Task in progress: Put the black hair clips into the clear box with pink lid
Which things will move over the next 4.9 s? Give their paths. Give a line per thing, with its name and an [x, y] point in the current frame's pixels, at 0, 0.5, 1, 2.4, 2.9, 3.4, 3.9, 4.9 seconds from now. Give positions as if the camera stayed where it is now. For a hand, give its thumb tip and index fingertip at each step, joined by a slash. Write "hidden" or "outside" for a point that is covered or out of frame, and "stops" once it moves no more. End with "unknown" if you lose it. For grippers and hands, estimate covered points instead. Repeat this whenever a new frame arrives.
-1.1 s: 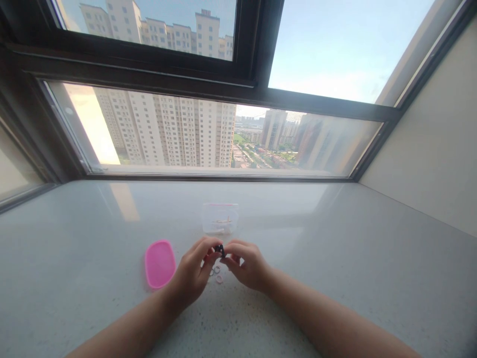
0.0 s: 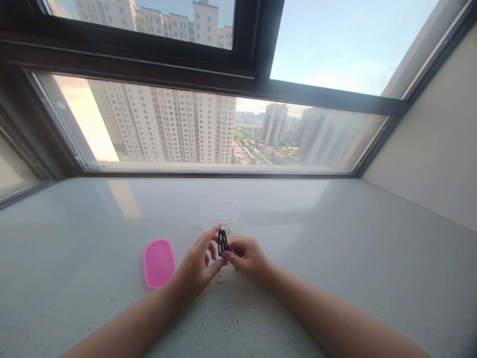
right hand: [223, 255]/[228, 261] [224, 249]/[227, 252] [226, 249]/[228, 226] [224, 255]/[228, 219] [224, 255]/[225, 221] [227, 260]/[224, 227] [227, 265]/[223, 231] [230, 256]/[229, 225]

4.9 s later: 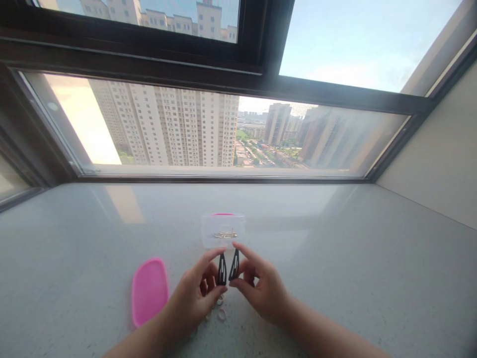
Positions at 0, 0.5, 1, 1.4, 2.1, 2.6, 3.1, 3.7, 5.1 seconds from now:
black snap hair clip: [222, 270] [226, 283] [227, 291] [227, 282] [223, 273] [222, 271] [226, 282] [234, 330] [230, 291]
black snap hair clip: [235, 266] [237, 262] [233, 280] [236, 266] stops
left hand: [222, 288]/[225, 252] [226, 302]/[228, 259] [231, 313]/[230, 268] [230, 299]/[228, 259] [223, 289]/[226, 253] [221, 287]/[225, 253] [226, 300]/[229, 260] outside/[248, 303] [229, 311]/[233, 267]
right hand: [234, 284]/[233, 244] [235, 281]/[238, 239] [235, 303]/[226, 257] [234, 290]/[231, 247] [234, 288]/[230, 245] [235, 289]/[229, 246] [235, 289]/[230, 246] [232, 286]/[232, 245] [235, 290]/[229, 247]

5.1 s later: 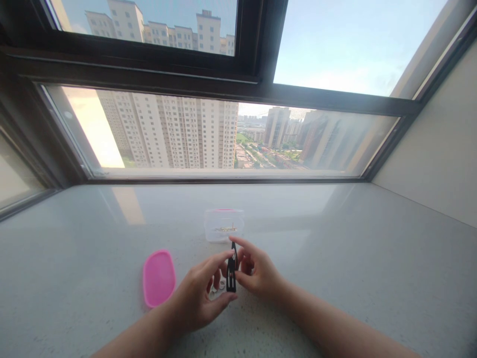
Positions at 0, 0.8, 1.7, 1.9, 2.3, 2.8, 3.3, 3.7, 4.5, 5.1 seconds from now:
black snap hair clip: [231, 275] [228, 271] [228, 292] [228, 283] [227, 274] [216, 254] [224, 260] [227, 263] [224, 255] [226, 252]
black snap hair clip: [235, 255] [233, 266] hidden hidden [232, 275] [234, 255] [229, 260] [230, 261] [227, 254] [229, 251]
left hand: [230, 293]/[233, 254] [226, 289]/[230, 251] [223, 313]/[237, 266] [225, 303]/[233, 259] [228, 291]/[228, 252] [222, 266]/[218, 236] [224, 274]/[226, 239] [227, 279]/[229, 244] [225, 276]/[232, 264] [223, 278]/[232, 253]
right hand: [236, 276]/[230, 238] [233, 286]/[224, 246] unknown

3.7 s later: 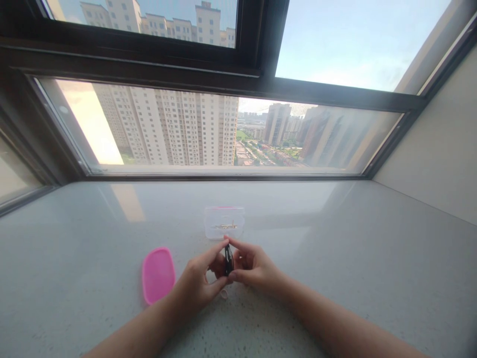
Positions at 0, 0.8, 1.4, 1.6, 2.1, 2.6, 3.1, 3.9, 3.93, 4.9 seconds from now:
black snap hair clip: [227, 261] [224, 253] [226, 250] [227, 249] [240, 234] [239, 234] [229, 233] [229, 233] [229, 233] hidden
black snap hair clip: [230, 259] [228, 252] [229, 249] [230, 248] [242, 233] [240, 233] [232, 232] [232, 232] [232, 232] hidden
pink oval tray lid: [159, 275] [159, 275] [159, 275] [159, 275] [159, 275] [159, 275] [159, 275] [159, 275] [157, 283] [216, 235]
left hand: [228, 277]/[230, 241] [225, 273]/[233, 262] [223, 276]/[232, 250] [224, 277]/[231, 248] [219, 266]/[222, 243] [219, 266]/[224, 252] [213, 248]/[218, 247] [144, 273]/[176, 259] [144, 273]/[173, 262] [206, 226]/[211, 218]
right hand: [230, 281]/[224, 238] [230, 271]/[225, 250] [233, 257]/[233, 267] [235, 256]/[238, 265] [244, 239]/[247, 249] [245, 234]/[243, 243] [238, 253]/[234, 248] [245, 249]/[239, 228] [244, 251]/[237, 228] [243, 253]/[239, 224]

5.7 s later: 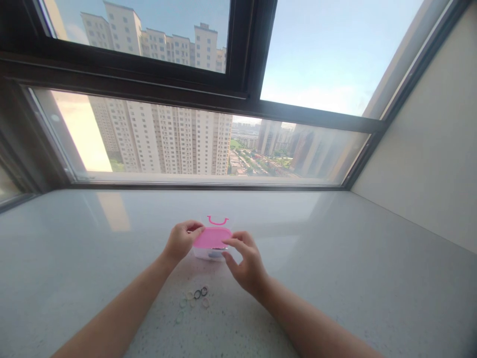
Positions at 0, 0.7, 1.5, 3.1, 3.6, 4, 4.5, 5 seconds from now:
small pink hair tie: [206, 303] [206, 303] [206, 303] hidden [211, 279] stops
small pale pink hair tie: [193, 304] [193, 304] [193, 304] hidden hidden [198, 279] stops
left hand: [205, 227]/[206, 231] [203, 230]/[203, 233] [203, 228]/[207, 235] [227, 286]/[222, 293] [197, 300]/[209, 308] [191, 279]/[201, 283] [201, 304]/[207, 306] [195, 275]/[195, 280]

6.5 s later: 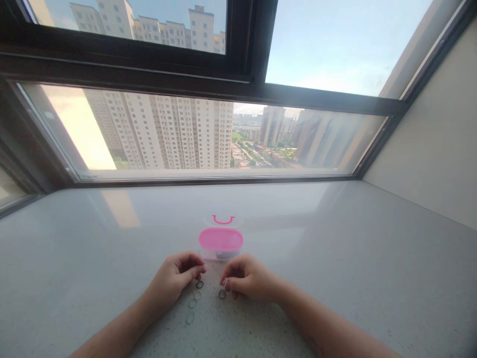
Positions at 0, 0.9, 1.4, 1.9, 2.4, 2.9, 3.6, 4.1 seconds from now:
small pink hair tie: [224, 283] [226, 280] [226, 280] [227, 279] [226, 277] stops
small pale pink hair tie: [204, 268] [204, 265] [201, 263] [188, 247] [198, 255] [203, 266] stops
left hand: [206, 269]/[205, 271] [205, 266]/[204, 269] [202, 264]/[201, 267] [189, 248]/[188, 248] [198, 256]/[197, 257] [203, 267]/[202, 269] stops
right hand: [224, 288]/[223, 288] [227, 283]/[226, 283] [227, 284]/[226, 282] [227, 284]/[225, 283] [223, 281]/[226, 281] stops

